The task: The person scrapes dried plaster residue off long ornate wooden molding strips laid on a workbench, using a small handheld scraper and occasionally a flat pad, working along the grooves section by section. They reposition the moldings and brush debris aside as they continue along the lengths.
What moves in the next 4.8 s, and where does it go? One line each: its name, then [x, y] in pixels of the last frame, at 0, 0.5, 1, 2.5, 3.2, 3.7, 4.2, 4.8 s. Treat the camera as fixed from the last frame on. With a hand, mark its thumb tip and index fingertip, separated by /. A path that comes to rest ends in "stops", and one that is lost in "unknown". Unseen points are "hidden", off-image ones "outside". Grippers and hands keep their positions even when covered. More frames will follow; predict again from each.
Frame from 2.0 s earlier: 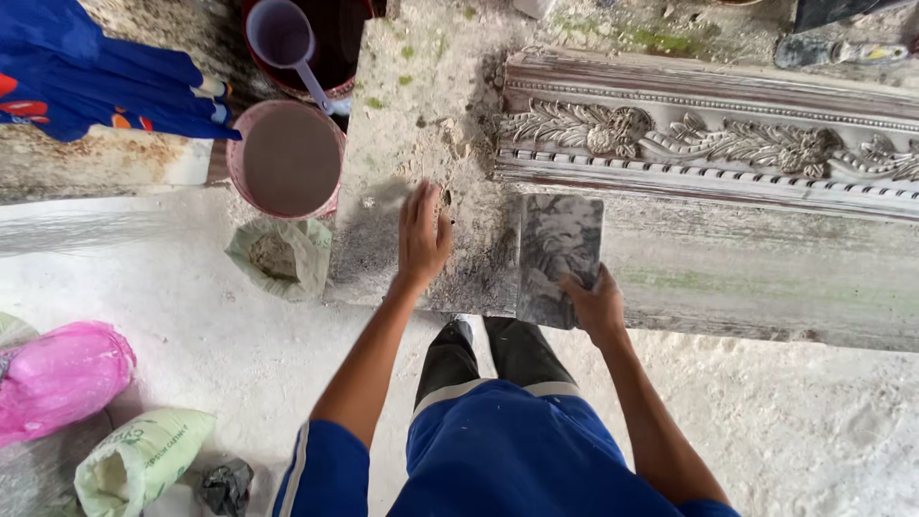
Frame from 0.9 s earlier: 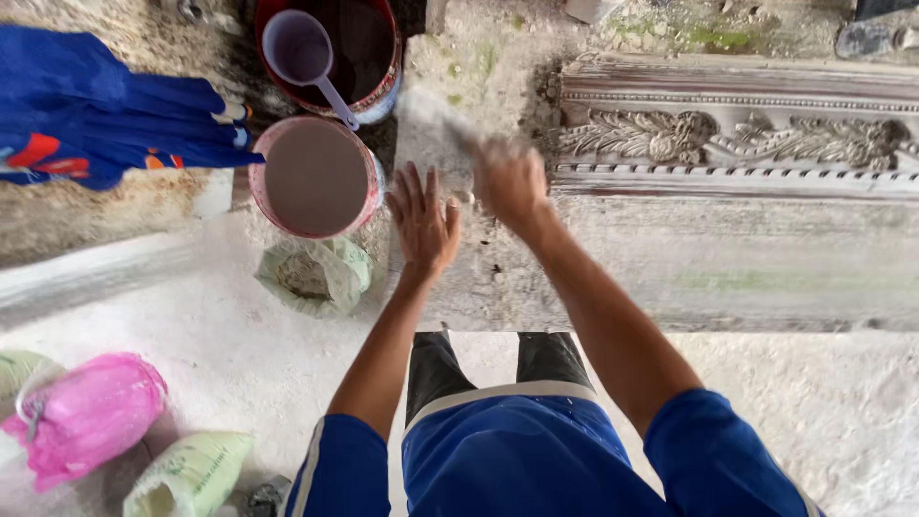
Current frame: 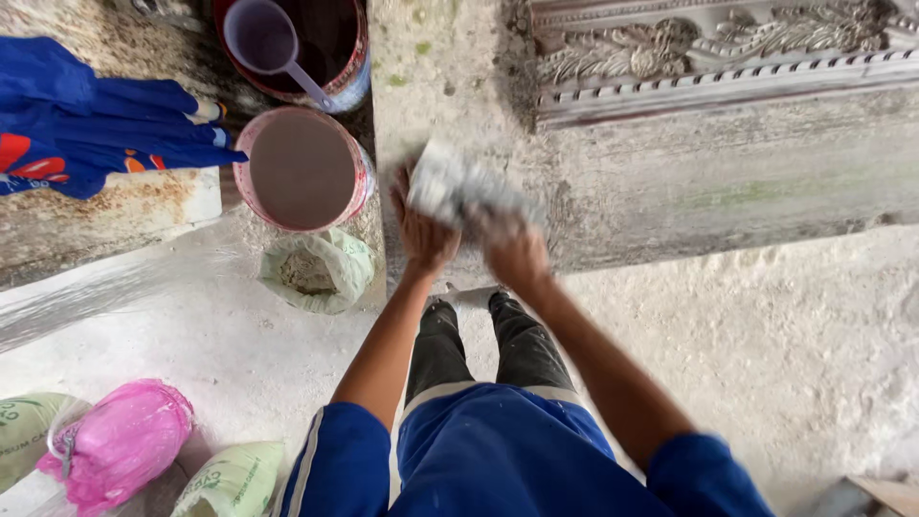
flat rectangular scraper plate: [467, 194] [576, 233] [316, 247] outside outside outside outside outside
left hand: [454, 195]/[415, 161] [481, 237]/[479, 203] [270, 279]/[258, 280] [758, 130]/[749, 95] outside outside outside [825, 77]/[741, 101]
right hand: [499, 201]/[473, 182] [586, 255]/[589, 236] [340, 287]/[340, 249] outside outside outside outside outside

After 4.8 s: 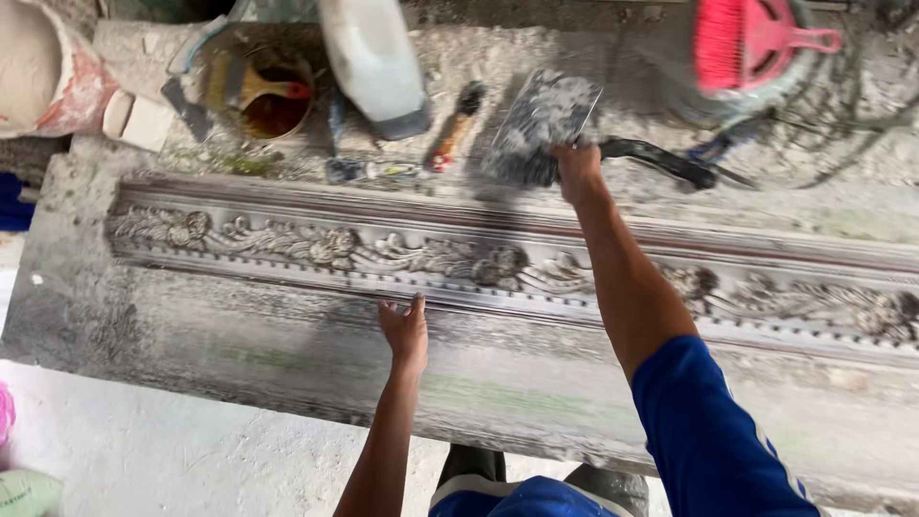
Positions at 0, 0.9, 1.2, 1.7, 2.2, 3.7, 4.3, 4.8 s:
flat rectangular scraper plate: [543, 126] [511, 123] stops
long ornate molding mold: [538, 270] [575, 291] [583, 291] [617, 288] [613, 391] [603, 421] [589, 419] [533, 416]
left hand: [420, 287]/[379, 289] [375, 265]/[382, 267] [364, 266]/[370, 271] [298, 247]/[313, 244] [292, 258]/[297, 257] [329, 303]/[301, 312] [361, 330]/[320, 340] [337, 326]/[279, 351]
right hand: [541, 131]/[544, 130] [652, 310]/[648, 327] [675, 308]/[662, 351] [727, 295]/[695, 297] [684, 418]/[655, 416] [656, 406]/[657, 422] [709, 395]/[748, 401] [714, 448]/[696, 483]

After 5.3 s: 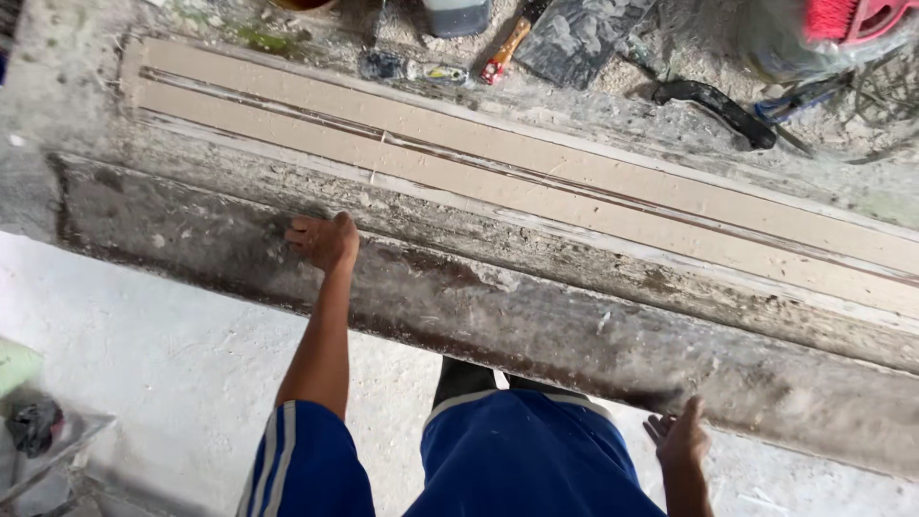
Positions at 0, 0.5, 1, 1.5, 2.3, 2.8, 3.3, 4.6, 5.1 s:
long ornate molding mold: [510, 313] [501, 312] [498, 325] [513, 334] [200, 244] stops
small orange-handled brush: [513, 40] [513, 40] [513, 40] [513, 40] [467, 127] [238, 160] [191, 146] [165, 139] [170, 130]
left hand: [346, 215]/[298, 225] [356, 215]/[306, 215] [380, 231]/[327, 217] [374, 230]/[319, 219] [230, 246]/[220, 237] [180, 103]/[173, 83] [194, 119]/[190, 120] [200, 87]/[202, 65] [230, 101]/[229, 100]
right hand: [701, 391]/[672, 404] [722, 400]/[702, 421] [719, 413]/[695, 422] [657, 269]/[669, 255] [466, 160]/[482, 129] [265, 177]/[249, 150] [213, 168]/[202, 137] [187, 153]/[206, 126] [179, 151]/[204, 141]

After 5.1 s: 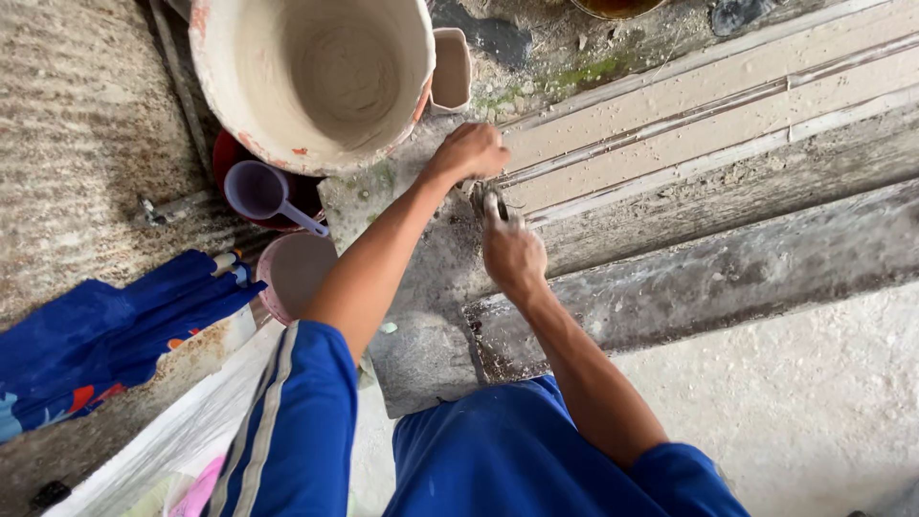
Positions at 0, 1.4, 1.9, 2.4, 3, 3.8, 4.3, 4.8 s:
small orange-handled brush: [498, 211] [497, 186] [496, 217] [488, 155] [514, 234] [638, 217] [713, 191] [852, 156]
left hand: [507, 152]/[489, 155] [517, 147]/[509, 162] [530, 149]/[507, 162] [443, 187]/[443, 184] [459, 214]/[458, 207] [446, 234]/[446, 228] [441, 250]/[438, 241] [646, 266]/[620, 238]
right hand: [493, 229]/[494, 208] [490, 209]/[493, 192] [493, 226]/[485, 197] [484, 177]/[485, 153] [514, 239]/[502, 203] [664, 188]/[639, 205] [766, 147]/[734, 167] [854, 143]/[837, 130]

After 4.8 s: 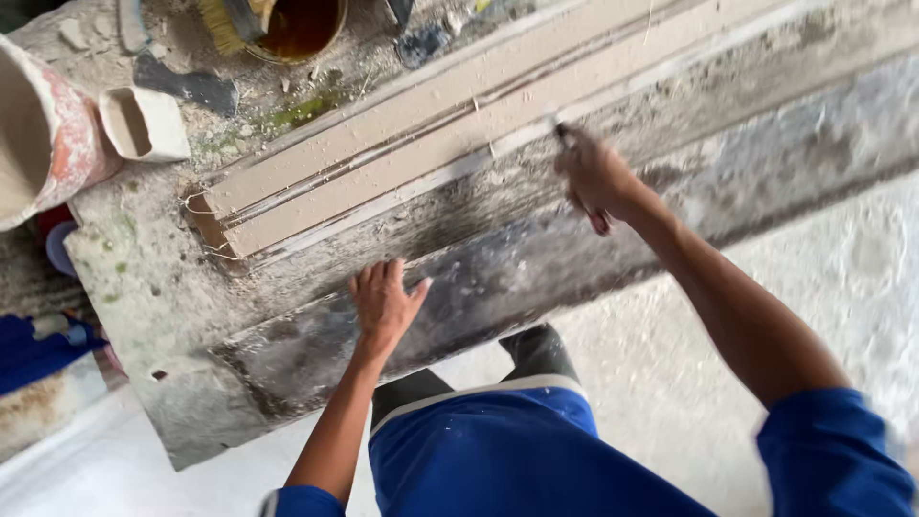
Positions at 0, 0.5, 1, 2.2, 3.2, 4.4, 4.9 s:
small orange-handled brush: [579, 165] [472, 183] [397, 205] outside outside outside outside
left hand: [429, 286]/[402, 261] [430, 275]/[401, 249] [425, 266]/[402, 242] [680, 155]/[645, 131] [742, 54]/[702, 42] outside/[713, 34] outside/[750, 12]
right hand: [568, 153]/[561, 143] [481, 189]/[454, 183] [413, 195]/[362, 230] outside/[862, 7] outside outside outside

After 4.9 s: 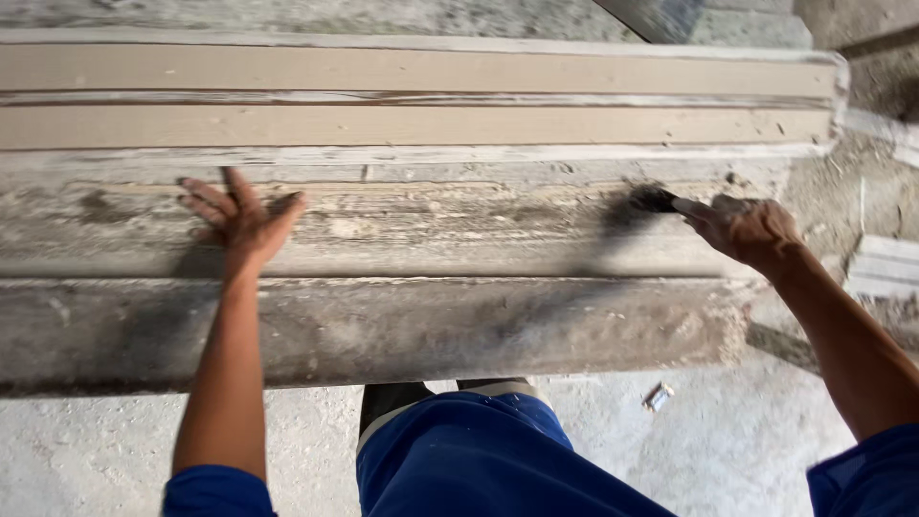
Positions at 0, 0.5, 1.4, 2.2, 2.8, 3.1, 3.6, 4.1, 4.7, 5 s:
small orange-handled brush: [675, 205] [753, 211] [757, 215] [629, 202] [516, 192] [567, 178] [539, 175] [404, 179] [274, 174] [57, 158]
left hand: [306, 196]/[225, 171] [328, 199]/[237, 193] [308, 212]/[221, 203] [316, 192]/[228, 195] [329, 192]/[240, 171] [330, 181]/[252, 158] [312, 194]/[294, 159] [153, 186]/[133, 156] [104, 172]/[80, 143] [38, 168]/[14, 157]
right hand: [693, 224]/[679, 200] [745, 214]/[728, 218] [801, 237]/[772, 221] [669, 203]/[629, 205] [558, 199]/[522, 197] [591, 195]/[560, 182] [542, 193]/[518, 177] [425, 194]/[413, 188] [290, 187]/[270, 174] [94, 161]/[81, 155]

